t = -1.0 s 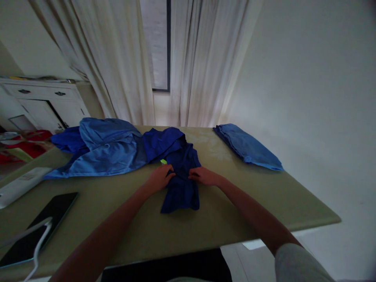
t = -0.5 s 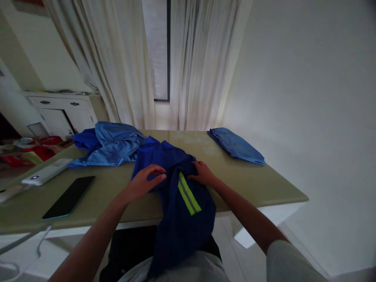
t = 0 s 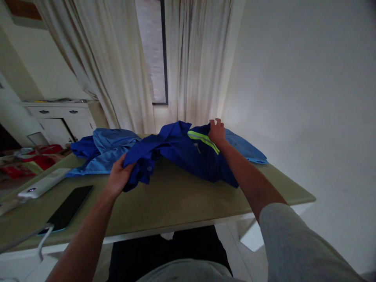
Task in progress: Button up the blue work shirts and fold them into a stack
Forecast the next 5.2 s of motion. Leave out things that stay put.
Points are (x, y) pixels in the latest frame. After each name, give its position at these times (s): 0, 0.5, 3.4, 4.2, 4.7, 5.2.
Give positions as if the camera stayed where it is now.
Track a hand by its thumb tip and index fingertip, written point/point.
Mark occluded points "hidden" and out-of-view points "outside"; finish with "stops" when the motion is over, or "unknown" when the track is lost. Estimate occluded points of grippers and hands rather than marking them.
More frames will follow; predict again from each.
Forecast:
dark blue work shirt with yellow reflective stripe: (179, 149) (173, 173) (186, 181) (186, 179) (186, 174) (186, 174)
left hand: (139, 160)/(140, 157) (141, 213)/(148, 203) (167, 225)/(157, 209) (163, 226)/(163, 221) (146, 205)/(144, 194) (141, 182)/(138, 180)
right hand: (208, 132)/(206, 125) (201, 187)/(198, 173) (185, 138)/(184, 134) (211, 173)/(207, 166) (205, 160)/(204, 158) (204, 184)/(202, 173)

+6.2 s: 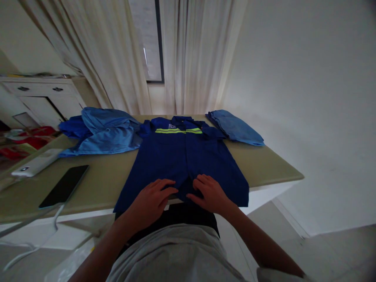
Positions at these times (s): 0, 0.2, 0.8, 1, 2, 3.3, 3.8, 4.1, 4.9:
dark blue work shirt with yellow reflective stripe: (184, 155) (184, 156) (184, 156) (184, 155) (184, 158) (183, 167) stops
left hand: (162, 197)/(179, 193) (165, 188)/(176, 186) (161, 188)/(173, 181) (166, 179)/(170, 177) (171, 207)/(183, 194) (174, 183)/(172, 168) (184, 153)/(184, 156) (188, 152)/(186, 156) (188, 153)/(188, 156)
right hand: (190, 194)/(195, 193) (202, 184)/(204, 185) (209, 179)/(203, 178) (208, 179)/(206, 172) (189, 214)/(187, 200) (191, 157)/(188, 152) (188, 158)/(190, 157) (189, 157)/(189, 158) (190, 160)/(190, 159)

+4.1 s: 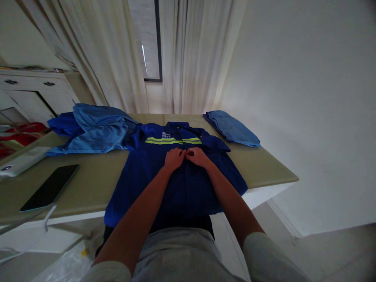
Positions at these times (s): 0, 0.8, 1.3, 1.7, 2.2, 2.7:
left hand: (185, 152)/(182, 156) (184, 153)/(184, 156) (183, 152)/(183, 154) (187, 156)/(186, 160) (188, 158)/(186, 161) (190, 163)/(186, 169)
right hand: (186, 158)/(186, 158) (186, 161)/(186, 159) (185, 159)/(185, 159) (190, 157)/(189, 155) (184, 174)/(189, 170) (186, 177)/(188, 174)

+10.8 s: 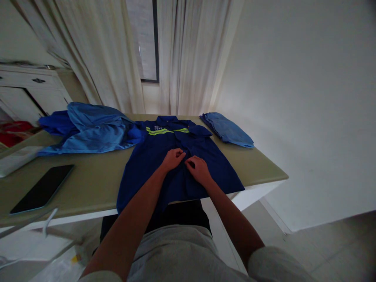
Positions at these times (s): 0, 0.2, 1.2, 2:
right hand: (186, 163)/(185, 164) (185, 164)/(184, 165) (200, 158)/(200, 151) (199, 155)/(198, 152)

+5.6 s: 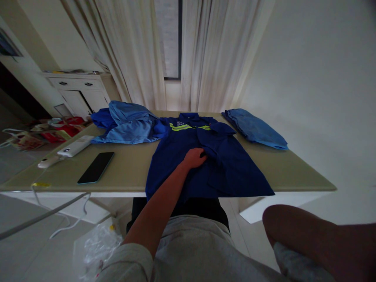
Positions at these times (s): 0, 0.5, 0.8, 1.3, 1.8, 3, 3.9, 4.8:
dark blue work shirt with yellow reflective stripe: (195, 152) (194, 152) (197, 151) (197, 152) (198, 151) (197, 160) stops
left hand: (207, 156)/(205, 156) (205, 156)/(205, 157) (210, 154)/(207, 155) (210, 153)/(207, 146) (211, 160)/(211, 153) (202, 161)/(207, 163) (199, 150)/(200, 150) (200, 150)/(201, 150)

